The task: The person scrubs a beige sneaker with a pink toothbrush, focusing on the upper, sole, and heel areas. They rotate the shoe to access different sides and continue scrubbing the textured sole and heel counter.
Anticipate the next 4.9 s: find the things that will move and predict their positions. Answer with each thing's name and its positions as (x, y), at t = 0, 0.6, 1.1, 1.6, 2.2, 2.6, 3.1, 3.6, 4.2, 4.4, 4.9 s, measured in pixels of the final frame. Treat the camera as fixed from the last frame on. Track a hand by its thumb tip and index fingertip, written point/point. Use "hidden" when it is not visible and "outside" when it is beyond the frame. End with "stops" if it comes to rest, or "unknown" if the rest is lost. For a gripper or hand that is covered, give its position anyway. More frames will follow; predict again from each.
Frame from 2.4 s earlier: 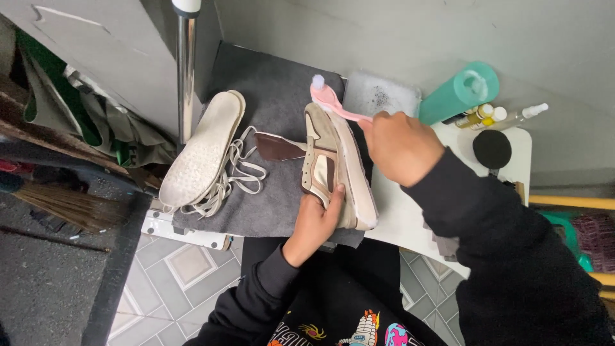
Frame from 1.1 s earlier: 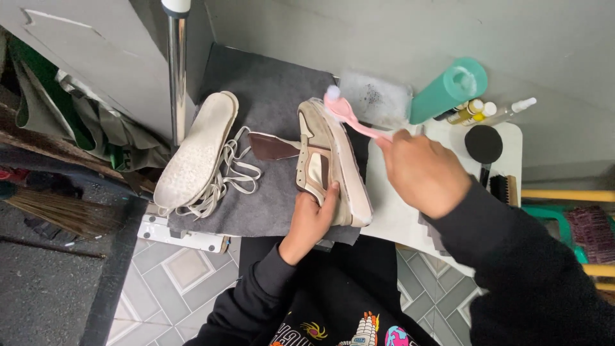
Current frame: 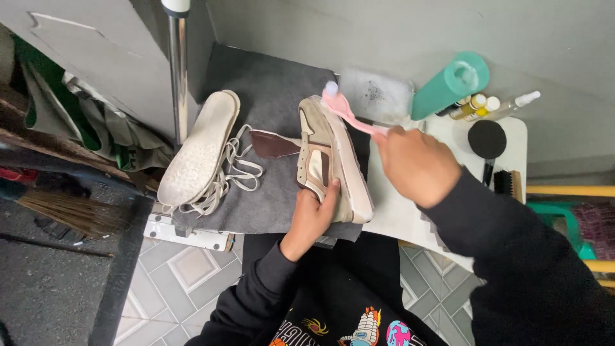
pink toothbrush: (359, 125) (347, 113) (346, 117) (375, 155) (363, 141) (346, 122) (367, 146) (353, 140) (334, 112) (353, 130) (332, 99)
right hand: (378, 136)/(400, 156) (357, 121)/(378, 138) (359, 127)/(380, 141) (393, 173)/(415, 193) (378, 161)/(399, 177) (358, 134)/(375, 150) (381, 165)/(403, 182) (369, 157)/(390, 170) (348, 122)/(367, 136) (370, 143)/(394, 156) (350, 98)/(373, 116)

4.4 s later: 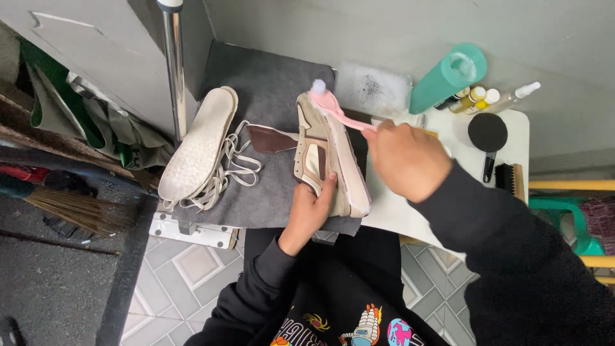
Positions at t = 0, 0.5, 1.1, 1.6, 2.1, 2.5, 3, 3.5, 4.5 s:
pink toothbrush: (350, 122) (328, 91) (359, 119) (362, 137) (354, 115) (370, 144) (341, 109) (365, 145) (363, 155)
right hand: (366, 134)/(391, 147) (346, 90)/(370, 108) (379, 130)/(403, 144) (369, 133)/(391, 147) (370, 126)/(393, 137) (389, 164)/(410, 181) (354, 122)/(373, 139) (377, 164)/(396, 178) (371, 179)/(389, 193)

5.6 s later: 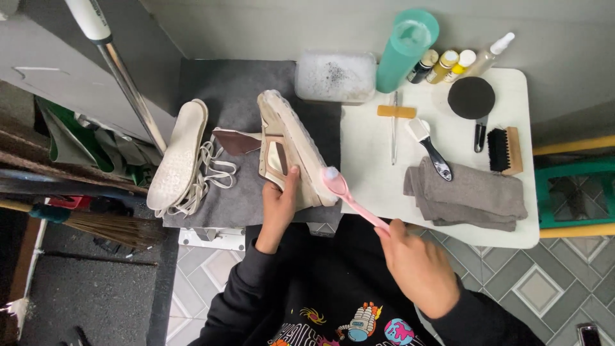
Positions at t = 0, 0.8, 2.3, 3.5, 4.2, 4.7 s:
beige sneaker: (292, 151) (291, 148) (275, 169) stops
pink toothbrush: (359, 209) (353, 186) (314, 181) (316, 171) (332, 128) (331, 137)
left hand: (297, 169)/(283, 198) (284, 157)/(282, 166) (254, 152)/(261, 168) stops
right hand: (377, 236)/(398, 244) (373, 206)/(374, 230) (331, 194)/(344, 207) (333, 181)/(347, 201) (351, 142)/(360, 168) (351, 152)/(359, 175)

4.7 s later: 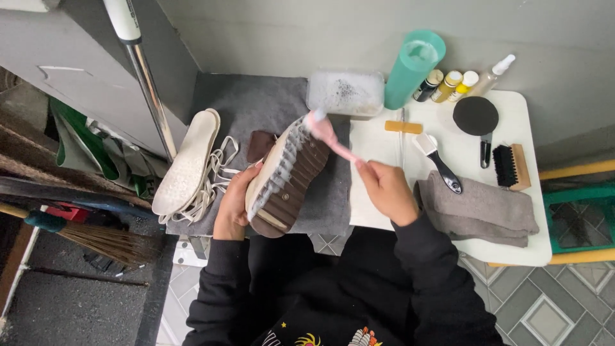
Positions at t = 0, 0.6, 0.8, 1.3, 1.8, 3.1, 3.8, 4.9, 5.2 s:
pink toothbrush: (341, 150) (341, 146) (327, 185) (311, 224) (314, 217) (329, 200) (325, 205) (333, 194) (331, 187)
left hand: (267, 158)/(270, 175) (267, 162)/(272, 173) (265, 160)/(273, 171) (262, 163)/(269, 175) (262, 165)/(270, 176) (266, 158)/(273, 170) (267, 158)/(274, 171) (287, 218)/(245, 187) (279, 211)/(249, 183)
right hand: (361, 165)/(369, 188) (357, 162)/(368, 186) (343, 200)/(356, 222) (331, 241)/(354, 257) (333, 230)/(354, 246) (348, 214)/(365, 234) (344, 215)/(359, 236) (351, 204)/(370, 225) (346, 204)/(362, 223)

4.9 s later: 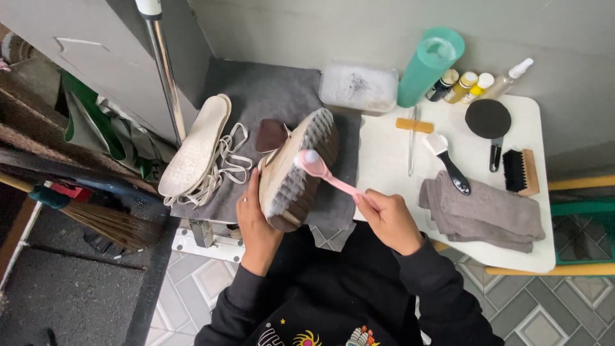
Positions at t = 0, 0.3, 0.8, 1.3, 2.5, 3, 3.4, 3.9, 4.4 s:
pink toothbrush: (340, 185) (338, 178) (345, 162) (377, 88) (380, 120) (379, 122) (397, 104) (389, 120) (386, 125)
left hand: (293, 206)/(253, 171) (285, 198)/(257, 168) (289, 204)/(257, 167) (289, 202)/(259, 167) (287, 201)/(259, 169) (289, 203)/(262, 174) (286, 202)/(264, 181) (285, 208)/(267, 186) (282, 206)/(266, 189)
right hand: (358, 196)/(375, 218) (353, 196)/(367, 215) (364, 178)/(381, 196) (388, 96)/(405, 116) (385, 135)/(390, 153) (386, 139)/(392, 152) (401, 127)/(405, 135) (396, 139)/(404, 136) (395, 147)/(396, 138)

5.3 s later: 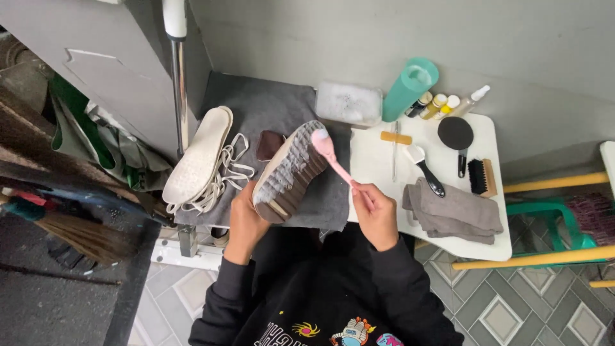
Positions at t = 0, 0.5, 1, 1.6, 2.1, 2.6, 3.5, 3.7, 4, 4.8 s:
pink toothbrush: (340, 170) (343, 158) (329, 170) (342, 169) (336, 179) (337, 184) (329, 188) (341, 167) (348, 158) (331, 180)
left hand: (282, 201)/(269, 190) (284, 192)/(271, 184) (281, 192)/(268, 188) (282, 199)/(267, 196) (284, 207)/(270, 203) (285, 206)/(272, 199) (284, 204)/(271, 201) stops
right hand: (356, 193)/(352, 187) (363, 172)/(360, 173) (351, 187)/(348, 180) (361, 184)/(368, 199) (357, 194)/(357, 197) (358, 200)/(358, 204) (352, 203)/(354, 209) (361, 181)/(361, 185) (364, 170)/(364, 175) (349, 199)/(352, 206)

